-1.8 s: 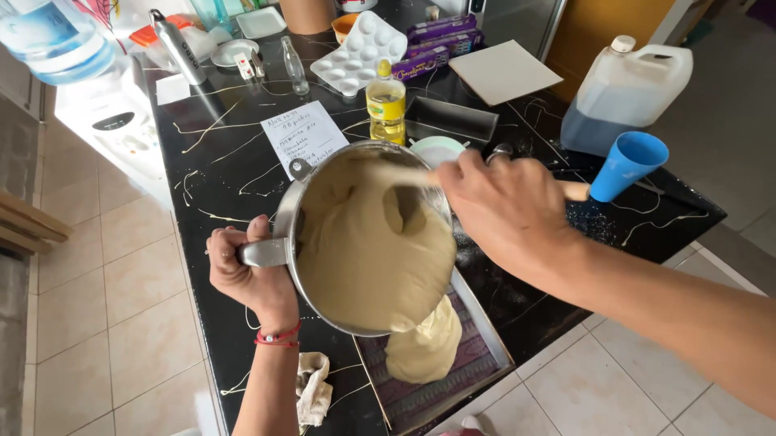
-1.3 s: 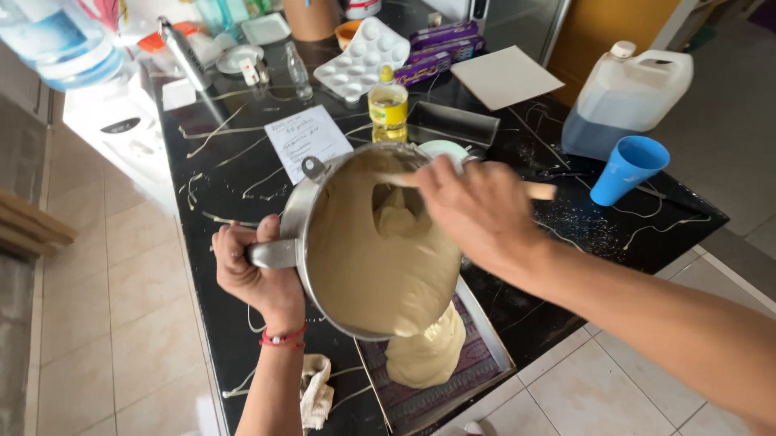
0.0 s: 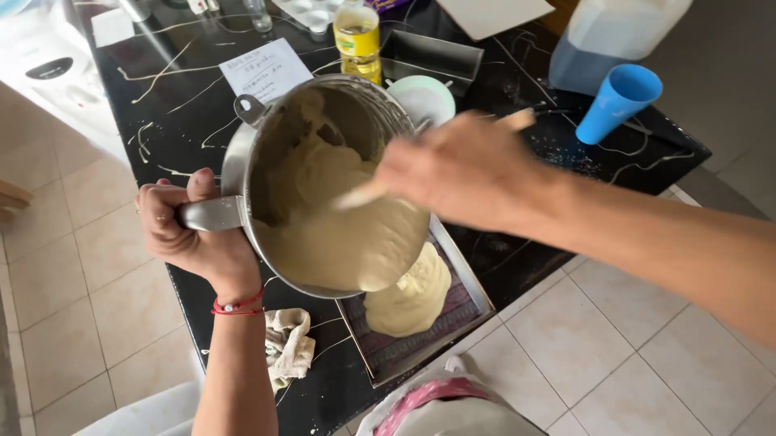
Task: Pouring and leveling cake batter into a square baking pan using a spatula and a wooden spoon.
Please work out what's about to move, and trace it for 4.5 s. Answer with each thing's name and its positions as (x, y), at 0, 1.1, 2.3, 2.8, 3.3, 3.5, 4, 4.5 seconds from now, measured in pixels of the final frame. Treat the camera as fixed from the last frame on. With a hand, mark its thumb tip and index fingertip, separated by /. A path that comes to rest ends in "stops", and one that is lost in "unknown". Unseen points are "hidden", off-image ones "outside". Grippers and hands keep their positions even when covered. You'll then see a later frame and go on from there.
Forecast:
steel mixing bowl with handles: (330, 187) (334, 204) (332, 200) (331, 196) (337, 197) (334, 197) (334, 198) (339, 204)
spatula with wooden handle: (418, 163) (404, 130) (411, 172) (402, 187) (395, 206) (431, 114) (410, 153) (440, 133)
left hand: (205, 167)/(193, 215) (219, 175)/(210, 214) (220, 174)/(211, 211) (216, 174)/(209, 212) (217, 169)/(208, 212) (221, 169)/(209, 212) (227, 170)/(216, 209) (223, 174)/(214, 216)
right hand: (399, 169)/(376, 177) (388, 145)/(390, 136) (406, 172)/(402, 170) (389, 181)/(368, 186) (389, 205)/(392, 208) (416, 120)/(424, 125) (383, 157)/(376, 158) (433, 129)/(439, 126)

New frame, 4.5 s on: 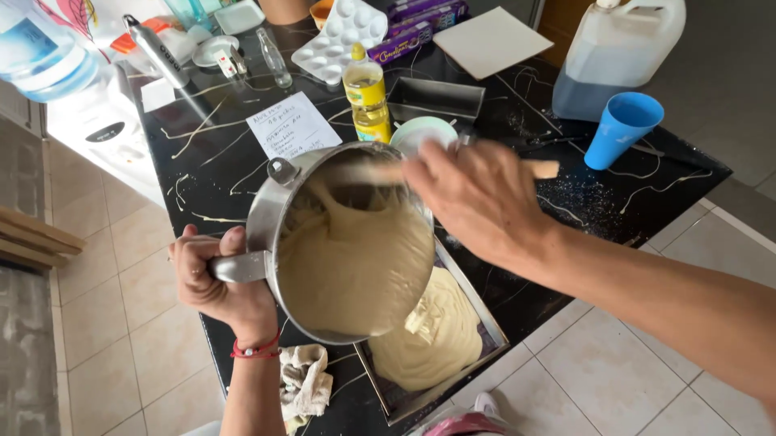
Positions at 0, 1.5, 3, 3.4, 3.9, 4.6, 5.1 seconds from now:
steel mixing bowl with handles: (343, 242) (337, 236) (334, 231) (331, 232) (336, 232) (333, 231) (328, 232)
spatula with wooden handle: (430, 172) (415, 211) (444, 184) (424, 211) (427, 183) (415, 216) (445, 189)
left hand: (238, 222)/(231, 259) (257, 222)/(243, 256) (250, 228)/(236, 261) (244, 228)/(234, 265) (248, 222)/(237, 259) (258, 232)/(246, 262) (266, 234)/(249, 264)
right hand: (423, 169)/(429, 167) (412, 217)/(402, 207) (418, 188)/(406, 185) (406, 210)/(392, 208) (411, 192)/(390, 179) (417, 219)/(401, 214) (422, 204)/(395, 192)

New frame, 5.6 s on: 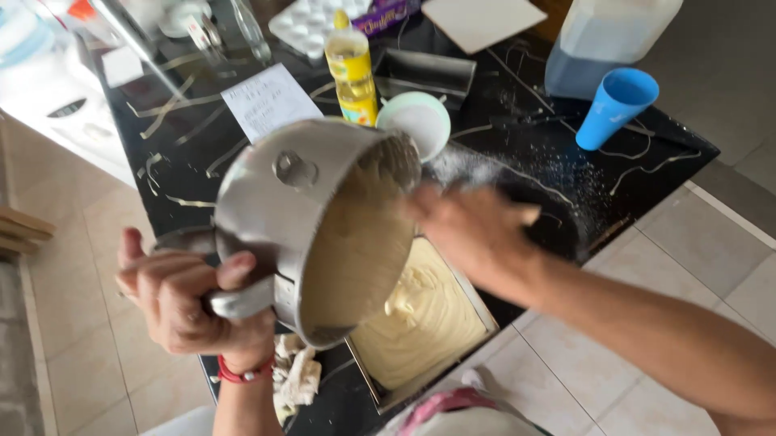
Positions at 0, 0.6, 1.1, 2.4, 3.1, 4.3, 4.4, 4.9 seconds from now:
steel mixing bowl with handles: (318, 228) (315, 233) (314, 236) (323, 240) (324, 238) (325, 244) (328, 249) (330, 254)
spatula with wooden handle: (436, 211) (440, 219) (466, 215) (483, 244) (505, 299) (478, 326) (488, 322) (440, 261)
left hand: (251, 246)/(225, 275) (250, 240)/(224, 273) (251, 252)/(226, 276) (251, 247)/(228, 279) (266, 246)/(240, 274) (259, 248)/(243, 276) (262, 250)/(246, 278) (255, 255)/(238, 284)
right hand: (428, 205)/(395, 193) (439, 211)/(410, 206) (466, 211)/(433, 200) (496, 252)/(497, 241) (519, 305)/(517, 294) (498, 328)/(499, 321) (505, 324)/(507, 317) (449, 260)/(460, 259)

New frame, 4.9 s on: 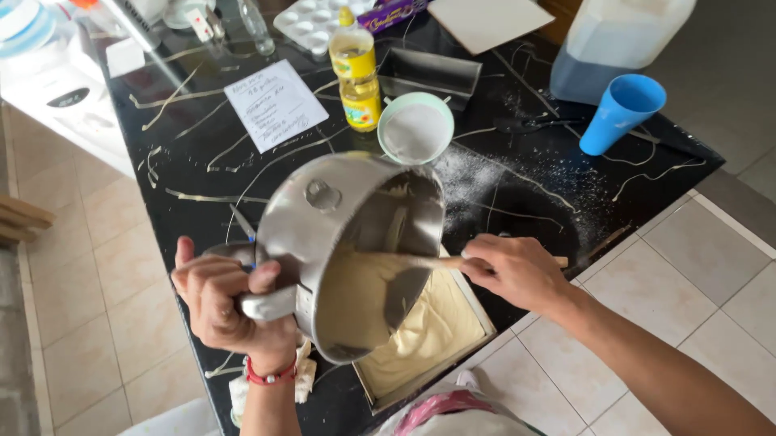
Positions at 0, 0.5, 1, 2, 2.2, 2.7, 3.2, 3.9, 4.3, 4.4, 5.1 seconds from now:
steel mixing bowl with handles: (349, 253) (344, 240) (349, 245) (338, 234) (347, 240) (358, 239) (355, 238) (346, 237) (352, 238) (354, 238) (335, 231)
spatula with wooden handle: (455, 263) (467, 320) (519, 317) (478, 327) (492, 327) (465, 226) (435, 333) (513, 308) (429, 282) (417, 305) (500, 337)
left hand: (277, 251)/(259, 280) (276, 242)/(257, 271) (287, 243)/(267, 269) (261, 242)/(244, 275) (273, 241)/(253, 271) (282, 245)/(264, 276) (263, 245)/(251, 279) (283, 242)/(260, 274) (277, 250)/(261, 279) (274, 251)/(260, 281) (270, 256)/(250, 280)
right hand: (464, 262)/(476, 261) (497, 321)/(502, 319) (531, 322)/(539, 313) (496, 326)/(503, 322) (505, 332)/(510, 328) (476, 241)/(485, 244) (459, 337)/(460, 339) (525, 315)/(533, 307) (450, 288)/(432, 282) (436, 315)/(425, 310) (520, 346)/(510, 330)

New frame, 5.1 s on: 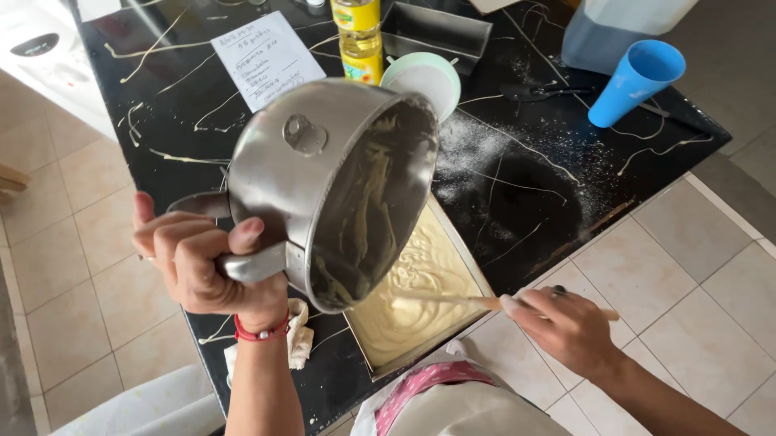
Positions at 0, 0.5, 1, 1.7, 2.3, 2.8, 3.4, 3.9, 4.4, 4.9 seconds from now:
steel mixing bowl with handles: (332, 189) (371, 193) (372, 172) (317, 172) (391, 221) (412, 208) (452, 175) (339, 123) (501, 140) (528, 138)
spatula with wooden handle: (497, 304) (461, 209) (390, 303) (497, 308) (467, 92) (474, 272) (476, 289) (510, 292) (466, 297) (480, 282)
left hand: (261, 213)/(238, 241) (254, 212)/(242, 244) (260, 218)/(248, 257) (231, 175)/(214, 219) (243, 155)/(226, 200) (265, 173)/(252, 216) (321, 228)/(298, 253) (183, 155)/(205, 187) (403, 124)/(404, 145) (436, 143)/(437, 132)
right hand: (518, 313)/(508, 297) (486, 225)/(468, 200) (405, 292)/(385, 280) (526, 316)/(501, 299) (431, 120)/(410, 99) (503, 285)/(475, 273) (459, 248)/(443, 269) (543, 313)/(526, 288) (475, 305)/(469, 289) (497, 295)/(480, 271)

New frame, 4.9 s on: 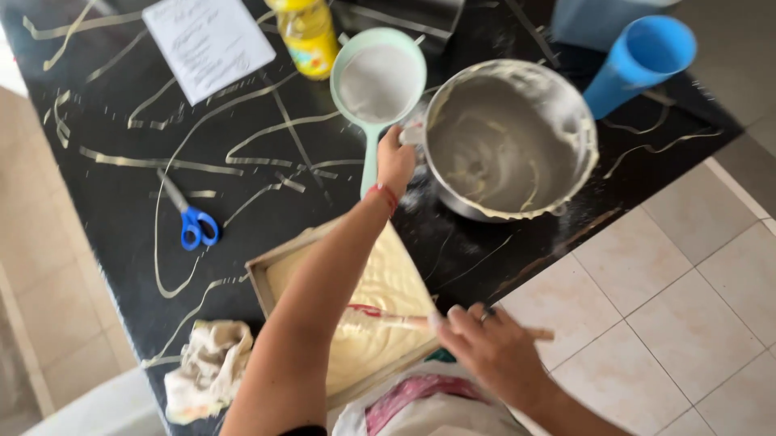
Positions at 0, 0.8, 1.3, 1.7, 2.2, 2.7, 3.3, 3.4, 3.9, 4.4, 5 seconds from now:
spatula with wooden handle: (436, 325) (429, 304) (445, 259) (458, 304) (460, 296) (436, 327) (433, 303) (436, 270) (421, 315) (409, 318) (396, 305)
square metal baking pan: (346, 305) (338, 311) (349, 315) (350, 310) (382, 300) (374, 293) stops
left hand: (407, 140)/(409, 127) (297, 235)/(298, 235) (306, 239)/(304, 241) (280, 300)/(276, 276) (375, 368)/(344, 335) (344, 381)/(348, 362) (314, 392)/(320, 375) (312, 395)/(318, 378) (303, 398)/(309, 380) (280, 388)/(289, 373) (245, 319)/(257, 308)
right hand: (455, 340)/(437, 313) (438, 293)/(435, 293) (441, 269)/(451, 266) (457, 304)/(467, 300) (457, 305)/(455, 297) (447, 323)/(433, 315) (448, 299)/(441, 297) (441, 289)/(435, 285) (426, 314)/(419, 305) (413, 313)/(407, 306) (409, 304)/(397, 295)

